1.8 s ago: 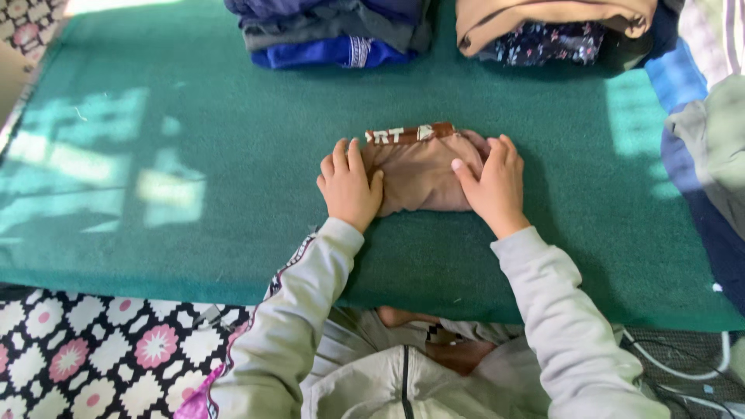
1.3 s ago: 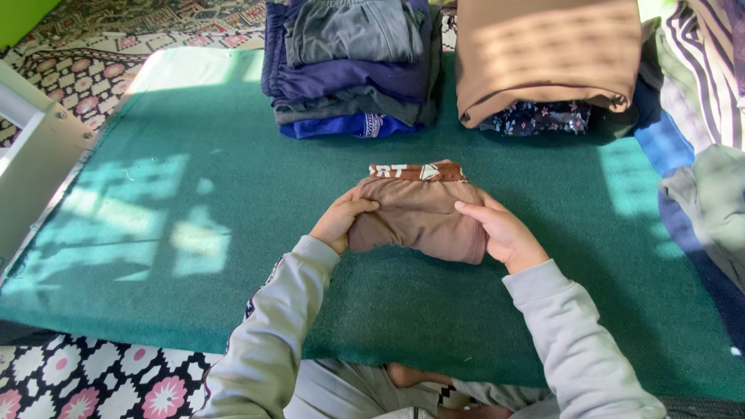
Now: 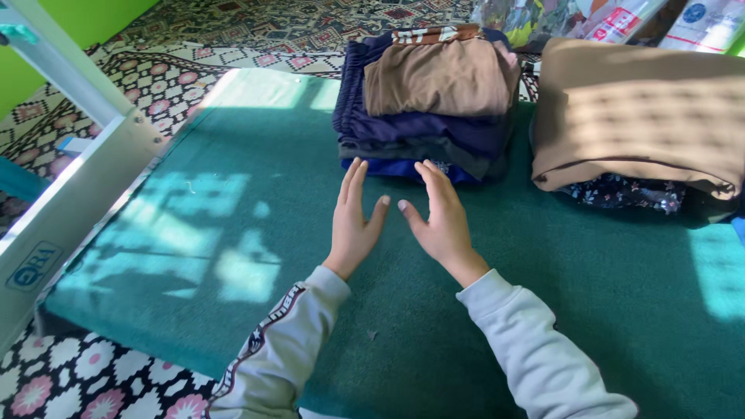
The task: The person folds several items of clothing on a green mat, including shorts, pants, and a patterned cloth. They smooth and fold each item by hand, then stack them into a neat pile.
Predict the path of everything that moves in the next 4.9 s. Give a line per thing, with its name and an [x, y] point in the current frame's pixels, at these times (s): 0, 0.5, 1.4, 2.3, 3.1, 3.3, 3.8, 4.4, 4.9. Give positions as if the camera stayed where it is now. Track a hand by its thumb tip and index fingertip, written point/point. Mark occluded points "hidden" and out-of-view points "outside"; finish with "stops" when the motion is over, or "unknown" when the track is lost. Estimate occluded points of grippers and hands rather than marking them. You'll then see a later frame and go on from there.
gray track pants with tan stripes: hidden outside outside outside outside outside [194, 344] [413, 227] [543, 292]
left hand: [385, 199]/[363, 162] [206, 317]/[136, 296] outside outside [98, 370]/[73, 321] [184, 324]/[183, 293] [181, 178]/[164, 154] [513, 132]/[537, 95] [675, 230]/outside
right hand: [400, 201]/[417, 161] [208, 306]/[216, 248] outside outside/[9, 397] [76, 299]/[73, 301] [216, 217]/[201, 221] [362, 193]/[339, 188] [428, 216]/[458, 189] [523, 306]/[532, 269]

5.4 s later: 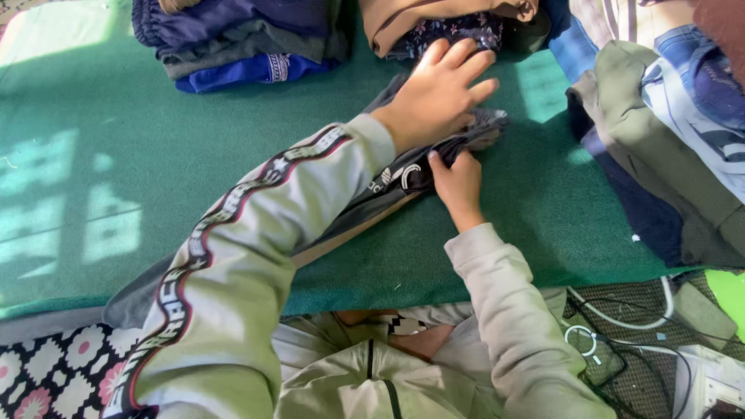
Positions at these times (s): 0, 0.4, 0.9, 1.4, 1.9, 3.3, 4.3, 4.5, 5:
gray track pants with tan stripes: [378, 192] [349, 183] [388, 186] [394, 187] [419, 171] [403, 195] [280, 262] [280, 233] [339, 155]
left hand: [466, 121]/[495, 81] [297, 227]/[272, 196] [292, 128]/[289, 117] [414, 120]/[397, 116] [465, 93]/[449, 93] [287, 262]/[273, 236] [155, 312]/[147, 313] [124, 254]/[117, 252] [167, 171]/[130, 131]
right hand: [431, 151]/[442, 152] [480, 119]/[502, 115] [581, 167]/[599, 156] [480, 113]/[491, 94] [528, 57]/[524, 56] [315, 216]/[299, 192] [161, 192]/[167, 190] [164, 117]/[174, 119] [215, 149]/[207, 116]

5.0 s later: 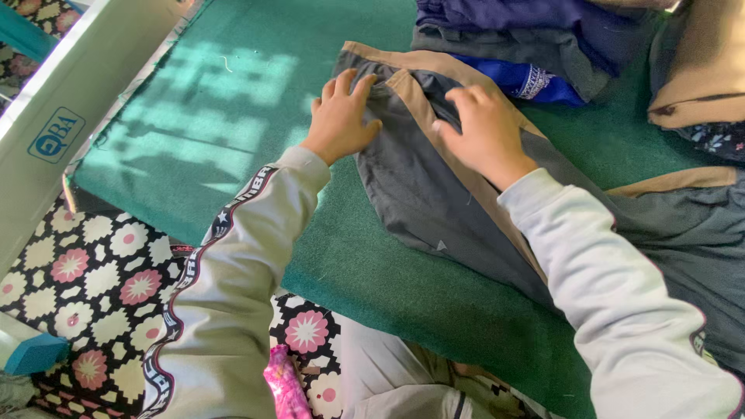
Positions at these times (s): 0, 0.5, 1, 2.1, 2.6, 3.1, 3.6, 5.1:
gray track pants with tan stripes: [570, 198] [588, 237] [589, 231] [587, 206] [583, 203] [583, 204] [630, 195] [656, 228]
left hand: [377, 128]/[368, 77] [366, 96]/[330, 85] [538, 107]/[542, 92] [498, 89]/[508, 72] [570, 114]/[570, 95] [598, 110]/[605, 85] [597, 293]/[611, 254] [740, 328]/outside
right hand: [438, 130]/[452, 95] [363, 271]/[363, 252] [669, 151]/[662, 136] outside outside outside outside [667, 334]/[685, 322]

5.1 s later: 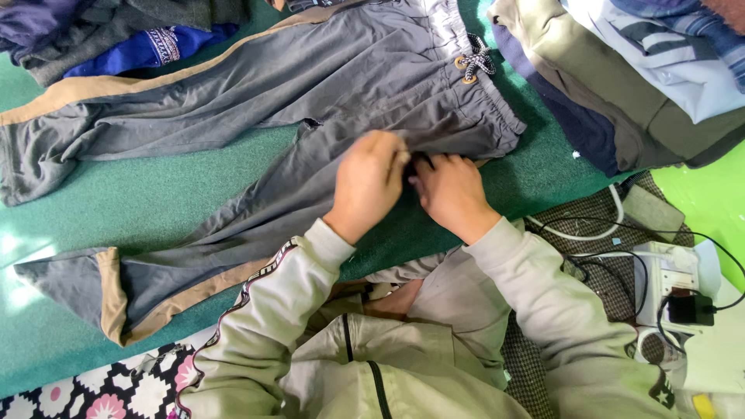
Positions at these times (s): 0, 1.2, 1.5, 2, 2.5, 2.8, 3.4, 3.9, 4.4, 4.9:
gray track pants with tan stripes: [324, 122] [328, 122] [326, 137] [331, 165] [347, 155] [346, 159] [317, 170] [315, 169] [325, 162] [330, 150]
left hand: [405, 155]/[402, 149] [303, 264]/[288, 264] [296, 245]/[266, 260] [200, 270]/[177, 252] [112, 332]/[89, 331] [21, 381]/[2, 386] outside [2, 326]/outside outside [33, 328]/[23, 321]
right hand: [417, 186]/[419, 169] [482, 183]/[492, 178] [441, 212]/[438, 168] [351, 224]/[348, 202] [236, 254]/[236, 253] [240, 220]/[234, 205] [240, 195]/[236, 176] [228, 271]/[234, 261] [224, 211]/[221, 199] [213, 241]/[194, 213]

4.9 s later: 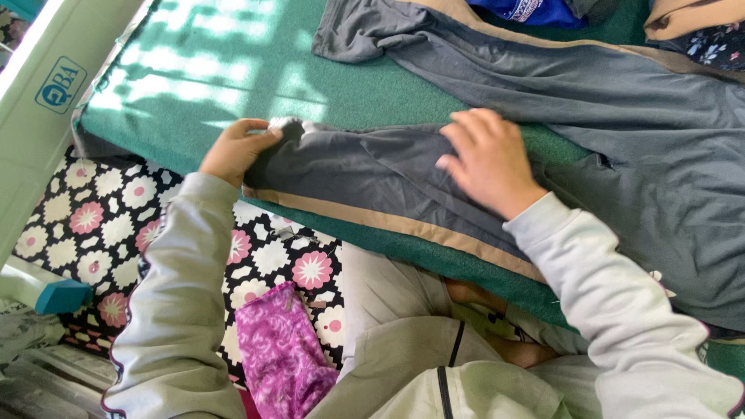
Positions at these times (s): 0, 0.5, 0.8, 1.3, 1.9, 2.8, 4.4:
gray track pants with tan stripes: [610, 163] [614, 166] [578, 117] [579, 134] [612, 162] [632, 142] [657, 92]
left hand: [270, 135]/[264, 125] [292, 97]/[290, 78] [317, 59]/[323, 51] [311, 59]/[309, 43] [439, 237]/[431, 194] [409, 100]/[414, 85] outside
right hand: [441, 167]/[447, 134] [471, 162]/[473, 138] [568, 134]/[570, 114] [581, 162]/[581, 140] [679, 290]/[725, 235] outside outside

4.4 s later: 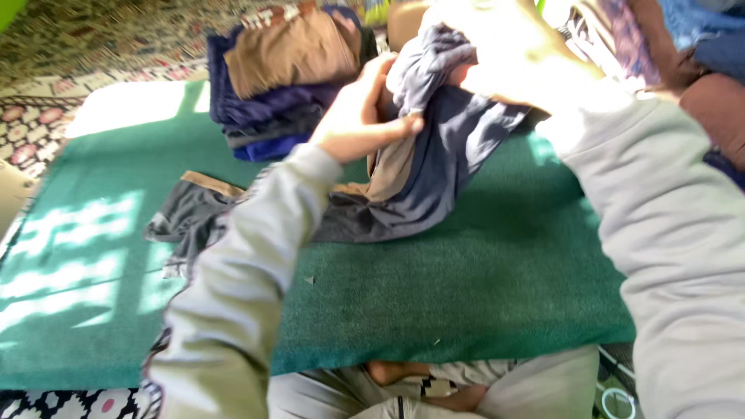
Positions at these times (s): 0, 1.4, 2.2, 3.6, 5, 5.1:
gray track pants with tan stripes: [413, 186] [416, 70] [407, 106] [354, 122] [400, 228] [396, 231]
left hand: [401, 125]/[382, 63] outside outside [243, 164]/[240, 141] [324, 239]/[299, 207] [293, 250]/[264, 222]

